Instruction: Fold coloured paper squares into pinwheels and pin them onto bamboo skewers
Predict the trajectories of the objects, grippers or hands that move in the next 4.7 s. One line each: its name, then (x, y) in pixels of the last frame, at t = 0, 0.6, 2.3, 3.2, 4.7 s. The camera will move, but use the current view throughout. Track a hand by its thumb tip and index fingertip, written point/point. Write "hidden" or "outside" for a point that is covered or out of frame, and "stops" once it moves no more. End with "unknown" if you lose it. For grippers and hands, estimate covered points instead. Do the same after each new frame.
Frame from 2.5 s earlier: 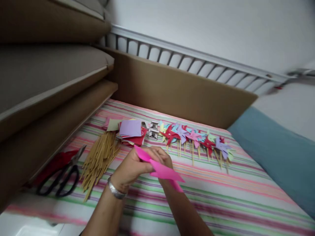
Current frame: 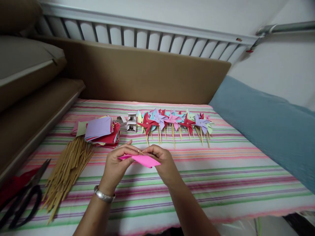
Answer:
bright pink paper pinwheel on a skewer: (140, 159) (140, 158) (135, 155) (154, 123) (154, 123)
left hand: (139, 156)/(138, 156) (138, 155)/(138, 155) (135, 153)/(132, 152) (125, 142)/(120, 135) (57, 143)/(53, 143)
right hand: (143, 153)/(142, 155) (146, 154)/(141, 153) (145, 154)/(138, 151) (161, 148)/(160, 150) (109, 134)/(103, 131)

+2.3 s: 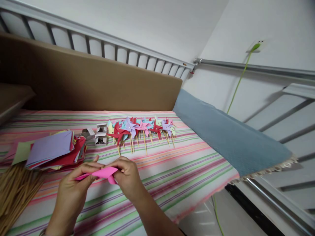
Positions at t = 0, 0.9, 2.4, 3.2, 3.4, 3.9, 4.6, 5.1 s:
bright pink paper pinwheel on a skewer: (100, 174) (126, 132) stops
lavender paper square with diagonal slits: (50, 147) (50, 147) (50, 147) (50, 149) (51, 149) (53, 145) (71, 144) (89, 167)
left hand: (100, 170)/(97, 170) (88, 160)/(82, 152) outside outside outside (26, 170)/(27, 163) (33, 164)/(53, 159) (84, 164)/(88, 161)
right hand: (112, 170)/(102, 168) (132, 158)/(131, 160) (66, 154)/(58, 151) (68, 149)/(62, 148) (69, 147)/(64, 148) (70, 143)/(66, 145) (82, 143)/(78, 142) (111, 161)/(109, 158)

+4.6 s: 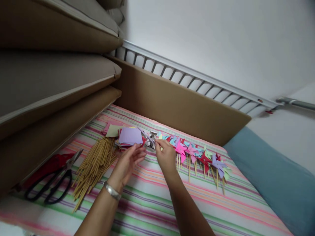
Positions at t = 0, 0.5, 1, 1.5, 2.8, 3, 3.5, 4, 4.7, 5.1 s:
lavender paper square with diagonal slits: (150, 140) (156, 163) (169, 168) (179, 181) (164, 169) (165, 171) (161, 163) (156, 162) (160, 165) (163, 169)
left hand: (137, 144)/(142, 145) (156, 159)/(157, 158) (158, 157)/(163, 159) (157, 159)/(164, 172) (166, 173)/(165, 170) (165, 172)/(165, 168) (160, 164)/(160, 160) (156, 162)/(156, 160) (161, 166)/(158, 163) (167, 169)/(164, 167)
right hand: (158, 143)/(153, 140) (173, 169)/(167, 165) (177, 172)/(175, 172) (186, 175)/(185, 175) (181, 172)/(178, 164) (176, 176)/(173, 167) (167, 173)/(170, 163) (164, 179)/(157, 174) (161, 178)/(158, 178) (166, 174)/(165, 176)

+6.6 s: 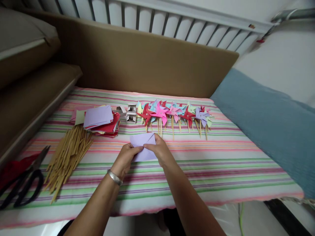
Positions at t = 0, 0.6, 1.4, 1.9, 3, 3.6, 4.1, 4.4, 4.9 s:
lavender paper square with diagonal slits: (144, 146) (129, 139) (134, 141) (137, 144) (138, 145) (135, 143) (132, 138) (135, 139) (137, 141)
left hand: (145, 147)/(145, 145) (130, 139)/(129, 140) (136, 143)/(135, 143) (140, 145)/(139, 146) (141, 147)/(142, 145) (137, 141)/(138, 139) (133, 137)/(133, 136) (137, 140)/(136, 138) (138, 141)/(138, 140)
right hand: (144, 145)/(146, 136) (145, 145)/(140, 137) (139, 147)/(138, 147) (140, 147)/(141, 149) (141, 147)/(142, 149) (142, 146)/(142, 151) (137, 150)/(133, 149) (139, 144)/(138, 146) (141, 143)/(141, 144)

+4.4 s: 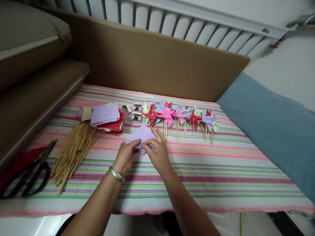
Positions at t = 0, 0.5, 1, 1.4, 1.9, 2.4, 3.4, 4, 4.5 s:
lavender paper square with diagonal slits: (141, 138) (143, 140) (147, 144) (148, 145) (142, 142) (141, 142) (145, 147) (145, 148) (147, 150)
left hand: (143, 139)/(142, 138) (144, 141)/(143, 140) (146, 142)/(149, 143) (151, 146)/(150, 141) (145, 142)/(144, 140) (143, 143)/(143, 141) (149, 148)/(150, 147) (150, 150)/(150, 148) (148, 152)/(148, 151)
right hand: (145, 144)/(143, 146) (147, 143)/(146, 144) (148, 146)/(153, 129) (149, 143)/(152, 132) (152, 141)/(153, 132) (152, 150)/(148, 149) (149, 149)/(150, 151) (150, 150)/(150, 152) (155, 146)/(156, 135)

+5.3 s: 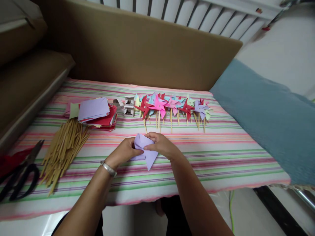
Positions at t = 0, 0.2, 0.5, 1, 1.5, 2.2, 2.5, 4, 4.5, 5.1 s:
lavender paper square with diagonal slits: (145, 149) (146, 149) (145, 148) (144, 136) (136, 136) (125, 131) (126, 132) (136, 137) (142, 146) (145, 139)
left hand: (144, 153)/(146, 147) (145, 153)/(146, 144) (145, 150)/(145, 138) (144, 136)/(144, 135) (137, 135)/(135, 134) (126, 130)/(124, 130) (128, 131)/(125, 132) (138, 138)/(138, 136) (143, 149)/(145, 148) (143, 138)/(139, 128)
right hand: (145, 149)/(142, 140) (146, 149)/(141, 138) (145, 148)/(141, 134) (144, 133)/(149, 122) (139, 133)/(143, 124) (139, 141)/(134, 137) (139, 140)/(135, 139) (139, 138)/(139, 139) (147, 146)/(138, 137) (148, 139)/(147, 127)

